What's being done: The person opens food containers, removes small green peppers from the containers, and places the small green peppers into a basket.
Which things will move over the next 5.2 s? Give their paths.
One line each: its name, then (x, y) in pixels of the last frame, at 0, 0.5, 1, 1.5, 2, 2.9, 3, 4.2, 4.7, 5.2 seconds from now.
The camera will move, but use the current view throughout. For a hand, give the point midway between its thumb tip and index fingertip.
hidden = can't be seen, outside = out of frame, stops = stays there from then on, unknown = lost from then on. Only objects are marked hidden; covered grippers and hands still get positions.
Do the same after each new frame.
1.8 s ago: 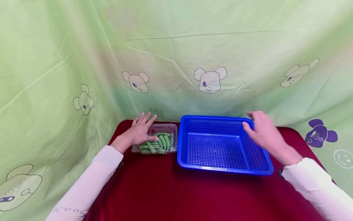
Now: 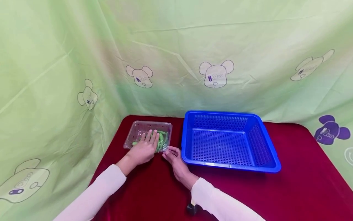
clear plastic clamshell container: (148, 136) (149, 136) (149, 136) (149, 135) (151, 135) (157, 134) stops
left hand: (159, 144) (159, 143) (159, 142) (159, 135) (145, 140) (148, 145) stops
right hand: (170, 151) (171, 150) (171, 149) (173, 148) (173, 146) (149, 154) (148, 154) (147, 153) stops

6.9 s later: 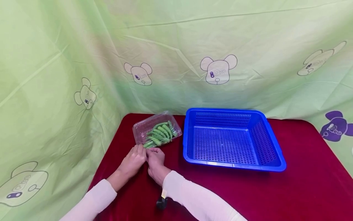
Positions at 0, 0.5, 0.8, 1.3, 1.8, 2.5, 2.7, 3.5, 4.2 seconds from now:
clear plastic clamshell container: (157, 130) (156, 130) (154, 129) (158, 134) (155, 138) (156, 141) (157, 142) stops
left hand: (143, 151) (145, 150) (145, 149) (138, 138) (117, 128) (102, 152) (104, 158) (116, 149) (158, 131)
right hand: (149, 151) (149, 150) (150, 150) (155, 153) (166, 154) (172, 157) (174, 158) (174, 163) (247, 137)

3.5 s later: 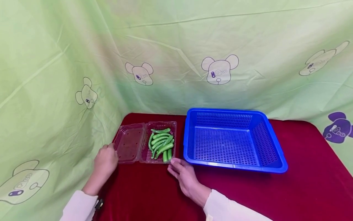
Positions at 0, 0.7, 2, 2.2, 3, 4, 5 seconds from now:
slender small green pepper: (162, 131) (162, 131) (165, 134) (165, 133) (234, 117) (244, 131) (242, 131)
left hand: (117, 149) (159, 131) (160, 131) (159, 131) (229, 117) (244, 131) (177, 140)
right hand: (175, 163) (248, 138) (275, 177) stops

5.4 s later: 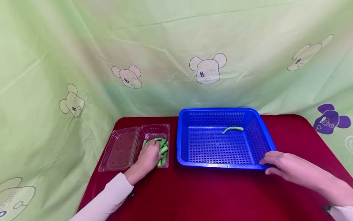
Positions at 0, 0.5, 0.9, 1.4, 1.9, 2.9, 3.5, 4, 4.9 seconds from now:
plump small green pepper: (160, 152) (159, 148) (163, 126) (214, 117) (238, 125) (238, 132) (232, 132) stops
small green pepper: (159, 148) (159, 148) (159, 148) (159, 148) (159, 148) (159, 148) (160, 145) (160, 143) (156, 124)
left hand: (164, 153) (160, 149) (168, 127) (214, 120) (240, 125) (240, 132) (187, 117) (164, 141) (158, 130)

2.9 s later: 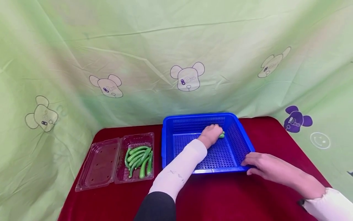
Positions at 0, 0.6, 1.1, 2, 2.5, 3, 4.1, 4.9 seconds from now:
small green pepper: (144, 157) (144, 154) (144, 152) (139, 133) (190, 123) (229, 129) (221, 138) (217, 139)
left hand: (222, 136) (171, 124) (149, 150) (142, 139) (190, 126) (231, 132) (224, 135) (138, 144)

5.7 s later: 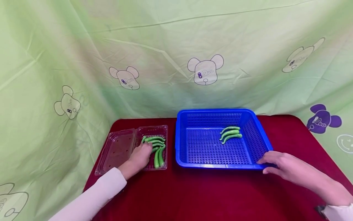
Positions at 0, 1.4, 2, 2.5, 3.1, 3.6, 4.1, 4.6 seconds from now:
small green pepper: (151, 151) (225, 126) (238, 141) (238, 141) (234, 141) stops
curved small green pepper: (142, 141) (142, 141) (142, 141) (142, 141) (142, 141) (142, 141) (143, 151) (144, 149)
left hand: (151, 152) (228, 129) (241, 142) (242, 142) (185, 121) (145, 134) (150, 139) (149, 137)

